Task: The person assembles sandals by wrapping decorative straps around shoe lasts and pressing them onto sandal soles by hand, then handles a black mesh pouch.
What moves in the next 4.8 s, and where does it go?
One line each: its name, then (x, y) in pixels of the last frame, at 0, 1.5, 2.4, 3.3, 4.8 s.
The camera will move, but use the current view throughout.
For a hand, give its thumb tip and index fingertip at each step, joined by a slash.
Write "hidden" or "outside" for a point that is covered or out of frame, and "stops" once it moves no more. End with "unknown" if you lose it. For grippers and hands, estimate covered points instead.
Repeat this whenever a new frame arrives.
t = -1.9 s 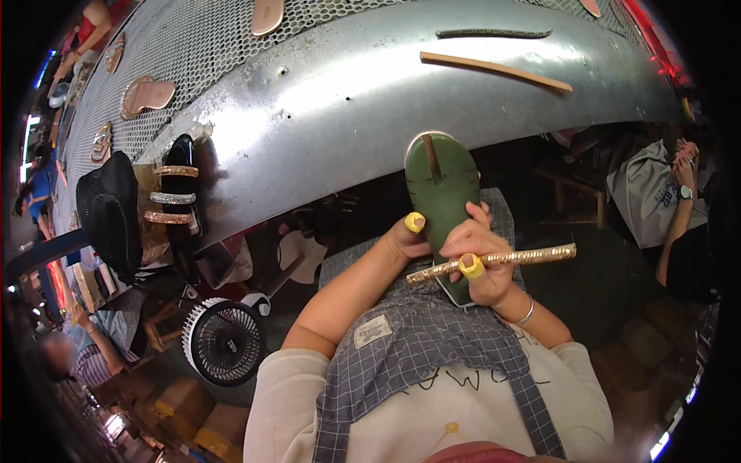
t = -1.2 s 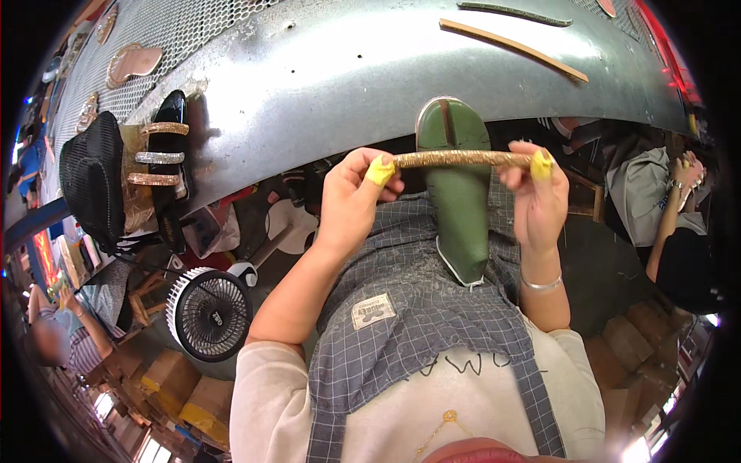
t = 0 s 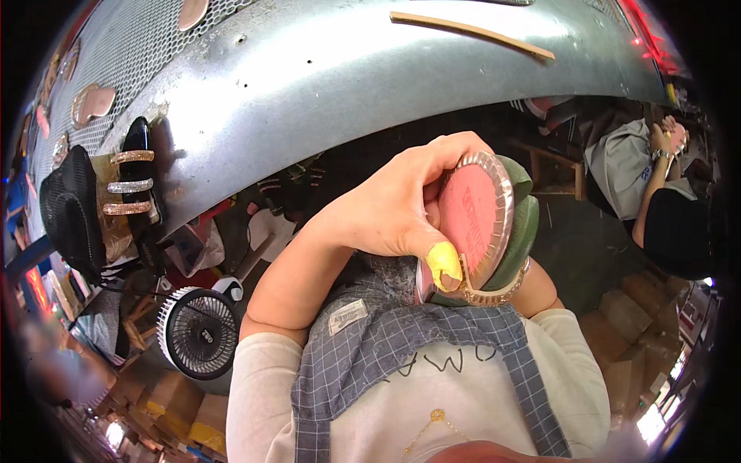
green shoe last: (513, 237) (425, 204) (430, 176) stops
pink sandal sole: (469, 226) (438, 127) hidden hidden (391, 113)
gold rhinestone strap: (504, 294) (426, 167) (422, 133) stops
silver rhinestone strap: (509, 1) (509, 1) (509, 1) (509, 1) (434, 164)
rose-gold rhinestone strap: (475, 30) (475, 30) (484, 177) (374, 39) (368, 42)
left hand: (468, 284)/(494, 166) (439, 127)/(415, 102) (374, 198)/(375, 189) (264, 88)/(272, 91) (381, 160)/(396, 161)
right hand: (462, 160)/(430, 160) (474, 156)/(405, 158) (566, 164)/(533, 148) (526, 43)/(520, 28) (486, 143)/(474, 143)

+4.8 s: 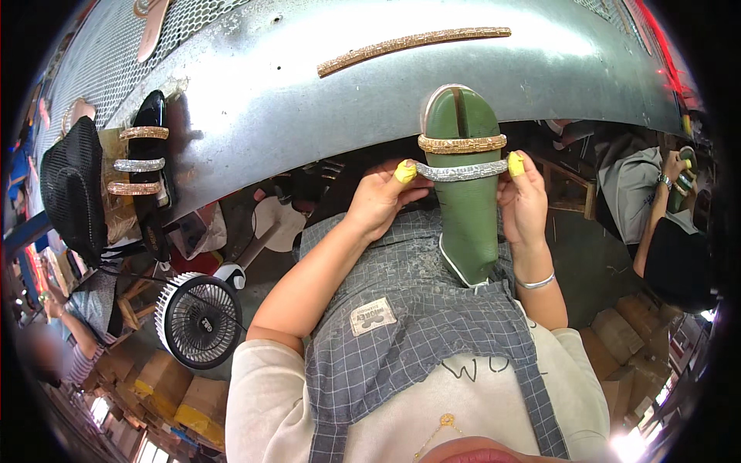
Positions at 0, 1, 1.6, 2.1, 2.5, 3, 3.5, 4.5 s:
green shoe last: (465, 189) (518, 245) (421, 229) (409, 263) (428, 222) (429, 180) stops
pink sandal sole: (425, 116) (510, 201) (465, 184) (421, 217) (485, 157) hidden hidden (366, 119)
gold rhinestone strap: (463, 145) (541, 201) (414, 176) (403, 253) (435, 186) (426, 134) stops
silver rhinestone strap: (462, 172) (519, 233) (425, 212) (406, 276) (436, 217) (428, 159) stops
rose-gold rhinestone strap: (411, 42) (411, 42) (411, 42) (411, 42) (411, 42) (405, 38) (484, 210) (409, 196)
left hand: (410, 162)/(423, 164) (503, 229)/(498, 183) (420, 124)/(407, 80) (365, 224)/(407, 172) (489, 146)/(471, 130) (366, 58)/(357, 49) (397, 231)/(409, 213) (347, 195)/(362, 199)
right hand: (516, 159)/(504, 158) (507, 197)/(493, 180) (525, 201)/(500, 201) (475, 263)/(443, 213) (510, 218)/(448, 196) (490, 190)/(491, 164) (569, 204)/(536, 190) (475, 182)/(460, 179)

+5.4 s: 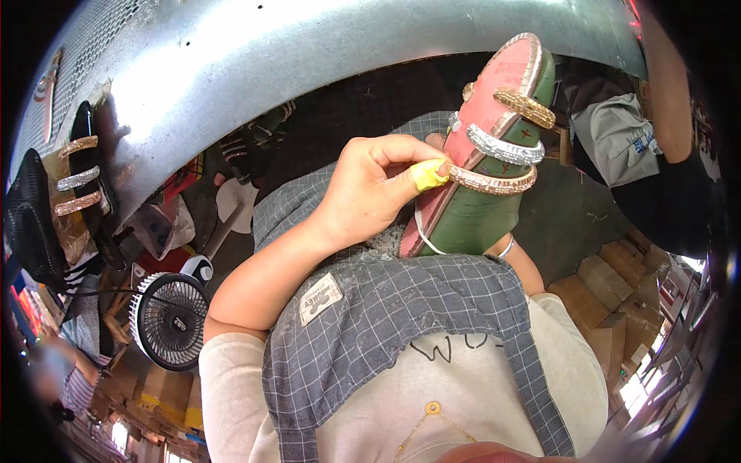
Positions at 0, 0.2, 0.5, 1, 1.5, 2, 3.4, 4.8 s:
green shoe last: (496, 174) (493, 222) (487, 246) (322, 207) hidden hidden (252, 130) (499, 1)
pink sandal sole: (469, 145) (492, 160) (507, 169) (330, 149) (297, 266) (296, 263) (104, 105) hidden
gold rhinestone strap: (527, 108) (558, 153) (572, 187) (295, 156) (313, 340) (290, 340) (222, 129) hidden
silver rhinestone strap: (507, 149) (522, 197) (525, 231) (322, 192) (358, 326) (346, 328) (263, 154) hidden
rose-gold rhinestone strap: (494, 183) (502, 225) (496, 254) (351, 220) (382, 320) (379, 324) (304, 169) hidden
left hand: (443, 173)/(447, 171) (467, 210)/(452, 110) (470, 239)/(463, 76) (191, 137)/(255, 90) (235, 232)/(249, 228) (269, 236)/(303, 198) (84, 248)/(191, 26) outside
right hand: (453, 168)/(436, 156) (443, 175)/(434, 174) (484, 157)/(467, 156) (424, 204)/(415, 206) (378, 317)/(340, 239) (384, 315)/(332, 241) (339, 254)/(303, 99) (548, 48)/(561, 8)

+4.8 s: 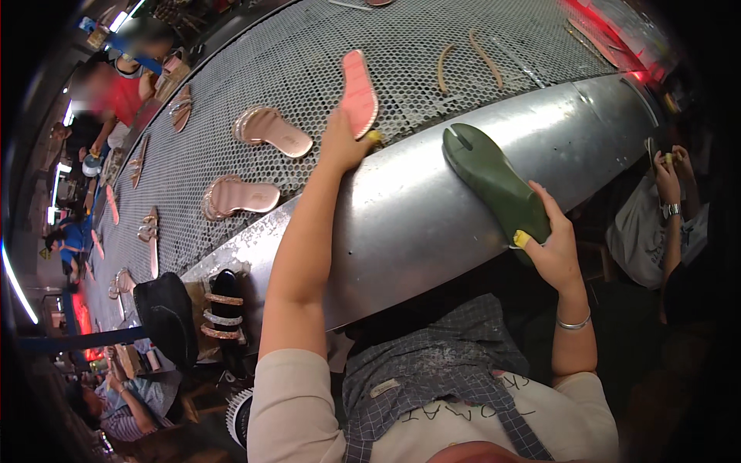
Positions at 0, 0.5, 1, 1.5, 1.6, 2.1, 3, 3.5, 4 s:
green shoe last: (500, 185) (504, 210) (378, 303) (387, 262) (367, 235) (384, 203) (409, 189) (472, 304) (474, 311)
pink sandal sole: (358, 93) (345, 350) (365, 325) (376, 276) (283, 207) (322, 171) (346, 160) (416, 266) (440, 277)
gold rhinestone strap: (441, 67) (441, 67) (441, 67) (441, 67) (441, 67) (411, 72) (451, 70) (480, 151) (445, 386)
silver rhinestone strap: (519, 61) (519, 61) (519, 61) (519, 61) (519, 61) (519, 61) (496, 126) (498, 145) (543, 159)
rose-gold rhinestone strap: (486, 58) (486, 58) (486, 58) (486, 58) (486, 58) (486, 58) (480, 76) (479, 129) (481, 170)
left hand: (363, 127)/(343, 112) (272, 339)/(279, 300) (363, 325)/(387, 270) (313, 233)/(370, 201) (300, 216)/(360, 181) (347, 187)/(390, 169) (371, 168)/(413, 157) (461, 344)/(500, 279) (465, 326)/(499, 301)
right hand: (526, 233)/(533, 185) (528, 270)/(537, 218) (446, 368)/(448, 317) (453, 278)/(446, 259) (471, 242)/(459, 212) (410, 82)/(422, 70) (490, 82)/(495, 74) (509, 143)/(510, 136) (474, 356)/(490, 348)

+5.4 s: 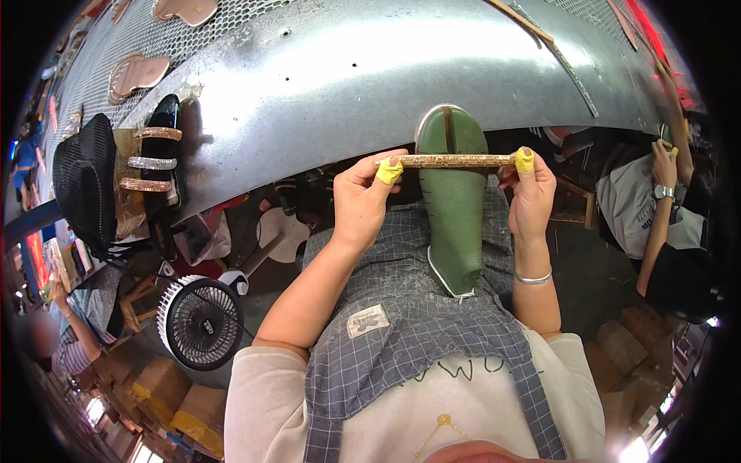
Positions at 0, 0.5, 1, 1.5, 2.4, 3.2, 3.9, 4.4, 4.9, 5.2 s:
green shoe last: (453, 203) (453, 203) (518, 253) (440, 228) (447, 294) (466, 199) stops
pink sandal sole: (420, 130) (420, 130) (490, 232) (472, 154) (469, 258) (423, 109) stops
gold rhinestone strap: (455, 161) (452, 162) (515, 286) (465, 198) (484, 296) (469, 154) stops
silver rhinestone strap: (564, 61) (564, 61) (564, 61) (564, 61) (564, 61) (564, 61) (542, 53) (534, 38) (553, 47) (582, 58)
rose-gold rhinestone strap: (519, 17) (519, 17) (519, 17) (519, 17) (519, 17) outside outside outside outside (528, 194)
left hand: (395, 161)/(403, 152) (398, 151)/(419, 156) (495, 278)/(520, 174) (462, 152)/(454, 108) (472, 271)/(475, 224) outside outside outside outside (445, 206)/(449, 202)
right hand: (525, 153)/(507, 152) (504, 151)/(488, 153) (494, 175)/(466, 182) (515, 174)/(485, 188) (471, 267)/(419, 244) (479, 172)/(472, 144) (554, 70)/(555, 63) (550, 56)/(553, 46) (562, 70)/(574, 60) (568, 175)/(536, 167)

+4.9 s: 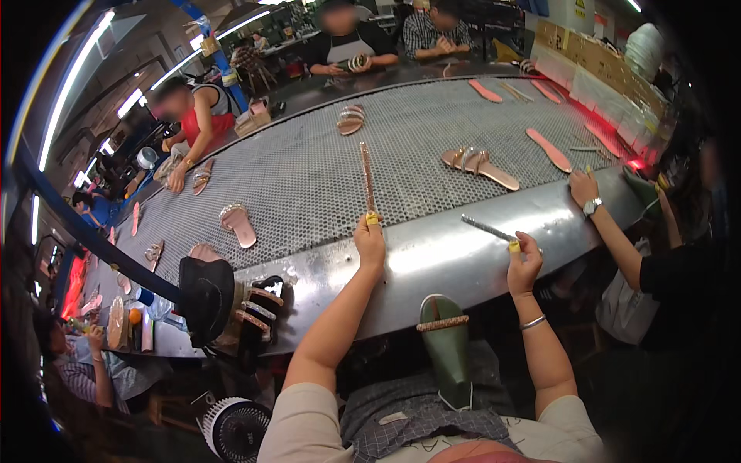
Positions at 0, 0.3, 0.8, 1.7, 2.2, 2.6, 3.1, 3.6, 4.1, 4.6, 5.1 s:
green shoe last: (447, 351) (447, 351) (447, 351) (447, 351) (447, 351) (447, 351) (479, 354) (454, 349) stops
pink sandal sole: (426, 301) (426, 301) (426, 301) (426, 301) (426, 301) (426, 301) (456, 342) (434, 301) stops
gold rhinestone strap: (443, 324) (443, 324) (443, 324) (443, 324) (443, 324) (443, 324) (472, 327) (452, 319) stops
silver rhinestone strap: (498, 233) (505, 234) (505, 234) (505, 234) (505, 234) (505, 234) (505, 234) (505, 234) (515, 228) (524, 238) (436, 334)
rose-gold rhinestone strap: (368, 182) (475, 323) (456, 353) (454, 344) (454, 334) (457, 337) (470, 343) (449, 318) (415, 252) (381, 265) (381, 265)
left hand: (373, 215)/(384, 221) (433, 346)/(439, 347) (408, 370)/(415, 367) (403, 355)/(410, 358) (402, 345)/(413, 347) (421, 341)/(434, 342) (442, 343)/(452, 343) (377, 321)/(387, 321) (376, 284)/(371, 283) (302, 307)/(294, 290) (375, 358)/(378, 329)
right hand: (511, 243)/(517, 231) (498, 308)/(480, 312) (509, 331)/(490, 337) (519, 324)/(499, 327) (515, 313)/(496, 320) (496, 319)/(483, 324) (486, 332)/(466, 334) (514, 300)/(504, 301) (534, 246)/(537, 246) (544, 275)/(546, 274) (467, 339)/(473, 336)

